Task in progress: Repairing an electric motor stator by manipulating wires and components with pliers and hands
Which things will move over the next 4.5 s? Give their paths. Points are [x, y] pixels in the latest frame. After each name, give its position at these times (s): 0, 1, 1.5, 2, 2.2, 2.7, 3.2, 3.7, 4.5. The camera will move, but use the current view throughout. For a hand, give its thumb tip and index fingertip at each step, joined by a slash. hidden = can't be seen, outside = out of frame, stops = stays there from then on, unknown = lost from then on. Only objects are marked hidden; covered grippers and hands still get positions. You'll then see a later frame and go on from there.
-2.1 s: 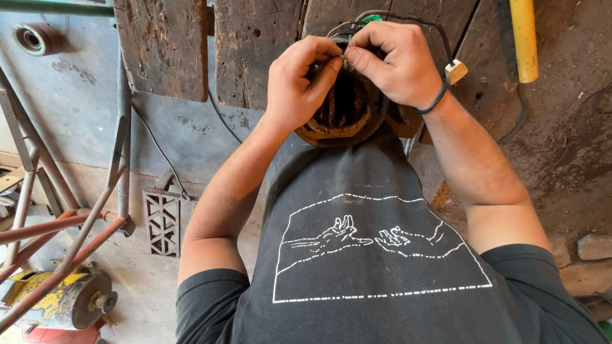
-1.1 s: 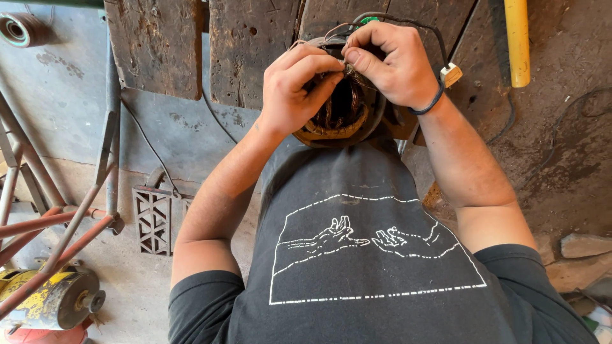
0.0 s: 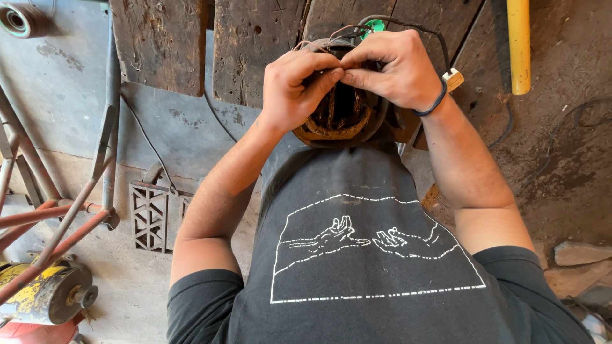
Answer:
twisted copper wire leads: [341, 68] [341, 66] [341, 62] [341, 61] [341, 62] [343, 62] [353, 61] [358, 63] [356, 69]
left hand: [341, 71]/[336, 67] [338, 66]/[333, 65] [337, 66]/[333, 63] [336, 64]/[333, 66] [336, 64]/[335, 57] [339, 63]/[337, 59] [347, 68]/[351, 48] [355, 67]/[353, 53] [356, 69]/[354, 53]
right hand: [339, 76]/[342, 67] [336, 73]/[339, 63] [341, 67]/[344, 63] [342, 67]/[345, 62] [341, 67]/[344, 63] [340, 69]/[344, 62] [356, 63]/[362, 55] [358, 57]/[361, 33] [350, 51]/[359, 57]

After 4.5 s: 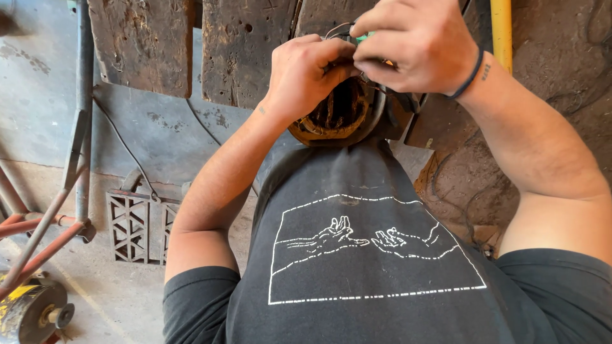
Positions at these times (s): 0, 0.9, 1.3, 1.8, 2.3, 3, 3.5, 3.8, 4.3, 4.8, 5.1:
blue-handled pliers: hidden hidden hidden hidden hidden hidden hidden [414, 98] [397, 85] [459, 89] [391, 151]
electric motor stator in round housing: [338, 96] [333, 97] [340, 97] [343, 96] [341, 94] [342, 97] [348, 94] [345, 94] [351, 92] [341, 91] [343, 92]
left hand: [356, 68]/[354, 52] [353, 69]/[346, 67] [353, 68]/[353, 66] [352, 71]/[352, 68] [356, 71]/[355, 65] [360, 69]/[356, 62] [361, 62]/[358, 57] [351, 52]/[346, 50] [314, 67]/[335, 55] [331, 116]/[341, 104] [347, 115]/[340, 96]
right hand: [354, 51]/[363, 56] [370, 60]/[384, 67] [370, 62]/[396, 79] [362, 67]/[386, 75] [368, 55]/[376, 58] [369, 48]/[395, 54] [368, 49]/[383, 63] [416, 58]/[413, 65] [386, 116]/[405, 86] [449, 129]/[432, 94] [386, 172]/[390, 149]

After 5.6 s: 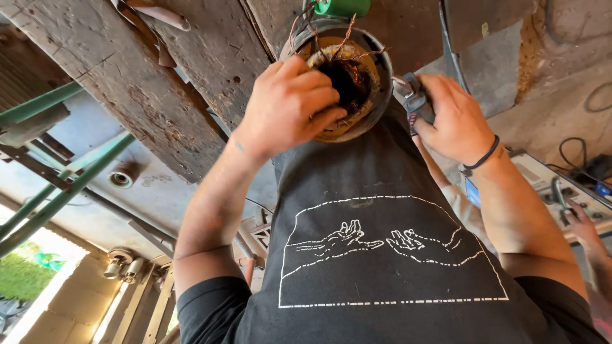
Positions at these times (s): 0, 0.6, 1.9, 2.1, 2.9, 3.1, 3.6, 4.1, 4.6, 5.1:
blue-handled pliers: [413, 96] [405, 60] [408, 75] [407, 80] [412, 88] [411, 92] [398, 85] [387, 93] [379, 95] [386, 88]
electric motor stator in round housing: [337, 81] [339, 76] [337, 79] [336, 81] [342, 82] [340, 81] [336, 84] [333, 87] [327, 88] [324, 87]
left hand: [346, 108]/[330, 102] [351, 80]/[357, 85] [345, 107]/[339, 116] [349, 111]/[351, 91] [350, 99]/[350, 90] [347, 94]/[350, 90] [345, 87]/[338, 97] [341, 85]/[339, 91] [339, 84]/[340, 89] [335, 88]/[341, 90]
right hand: [422, 117]/[416, 78] [442, 70]/[408, 33] [426, 91]/[413, 52] [424, 95]/[412, 58] [425, 100]/[414, 67] [430, 104]/[414, 68] [432, 78]/[409, 50] [418, 91]/[402, 58] [411, 88]/[392, 58] [427, 89]/[409, 53]

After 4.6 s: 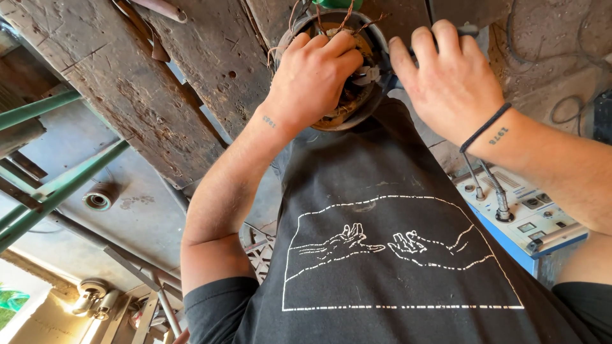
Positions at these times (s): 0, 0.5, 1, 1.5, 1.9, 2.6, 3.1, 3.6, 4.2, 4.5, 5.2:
blue-handled pliers: [384, 75] [390, 72] [390, 66] [417, 45] [416, 57] [391, 22] hidden hidden hidden hidden hidden
electric motor stator in round housing: [333, 71] [329, 71] [324, 72] [324, 66] [349, 56] [348, 61] [342, 66] [339, 64] [348, 62] [349, 62] [340, 57]
twisted copper wire leads: [344, 23] [344, 23] [344, 23] [344, 23] [338, 24] [326, 26] [343, 43] [333, 30] [350, 27] [354, 25] [336, 33]
left hand: [344, 66]/[346, 71] [340, 71]/[346, 74] [338, 69]/[346, 71] [348, 66]/[351, 72] [361, 40]/[367, 30] [309, 17]/[314, 17] [327, 31]/[325, 1] [329, 42]/[320, 44] [342, 26]/[342, 16] [346, 22]/[339, 21] [323, 24]/outside
right hand: [416, 67]/[396, 38] [429, 72]/[410, 38] [427, 60]/[419, 37] [451, 38]/[421, 14] [425, 60]/[415, 37] [416, 28]/[399, 2] [353, 54]/[355, 38] [330, 14]/[339, 12] [361, 26]/[371, 16] [359, 43]/outside [352, 55]/[350, 32]

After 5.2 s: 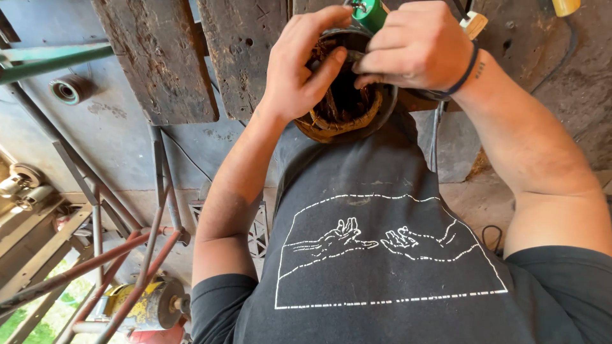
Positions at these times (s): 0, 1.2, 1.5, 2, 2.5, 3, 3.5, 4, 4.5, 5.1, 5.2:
twisted copper wire leads: [352, 59] [366, 57] [369, 55] [366, 50] [366, 54] [365, 53] [360, 59] [362, 59] [370, 58] [367, 56] [365, 56]
left hand: [340, 49]/[347, 16] [364, 60]/[338, 6] [371, 55]/[368, 45] [368, 55]/[366, 49] [370, 58]/[362, 52] [362, 59]/[359, 53] [360, 61]/[358, 55] [357, 61]/[356, 55] [369, 59]/[375, 50] [363, 58]/[366, 44] [364, 56]/[360, 49]
right hand: [356, 88]/[364, 65] [370, 50]/[377, 48] [376, 56]/[381, 53] [372, 53]/[376, 44] [378, 51]/[378, 48] [375, 59]/[374, 45] [364, 61]/[368, 56] [370, 57]/[369, 57] [368, 58]/[375, 53] [369, 60]/[376, 48] [366, 61]/[369, 53]

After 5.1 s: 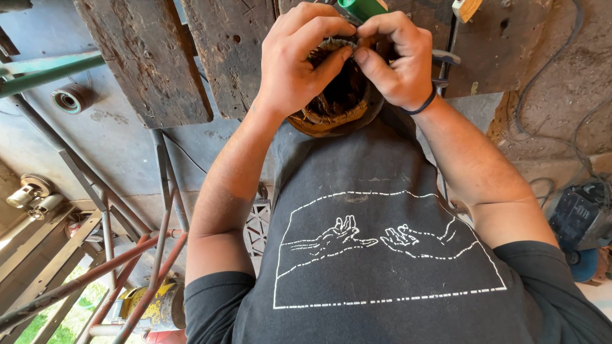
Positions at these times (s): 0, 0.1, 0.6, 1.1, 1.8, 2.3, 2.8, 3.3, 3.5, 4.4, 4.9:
twisted copper wire leads: [354, 43] [352, 44] [349, 43] [350, 41] [349, 40] [350, 44] [348, 42] [347, 44] [348, 44] [349, 47] [341, 48]
left hand: [349, 45]/[350, 30] [350, 42]/[345, 36] [348, 46]/[341, 41] [343, 43]/[341, 39] [343, 45]/[340, 40] [343, 44]/[342, 38] [346, 46]/[336, 40] [349, 45]/[338, 41] [349, 45]/[339, 39] [331, 54]/[331, 51] [332, 57]/[334, 54]
right hand: [356, 48]/[363, 34] [353, 48]/[357, 41] [346, 47]/[353, 43] [346, 44]/[353, 41] [350, 43]/[354, 41] [364, 53]/[368, 51] [350, 49]/[350, 36] [346, 46]/[353, 43] [345, 48]/[353, 43] [370, 47]/[372, 50] [354, 44]/[358, 48]

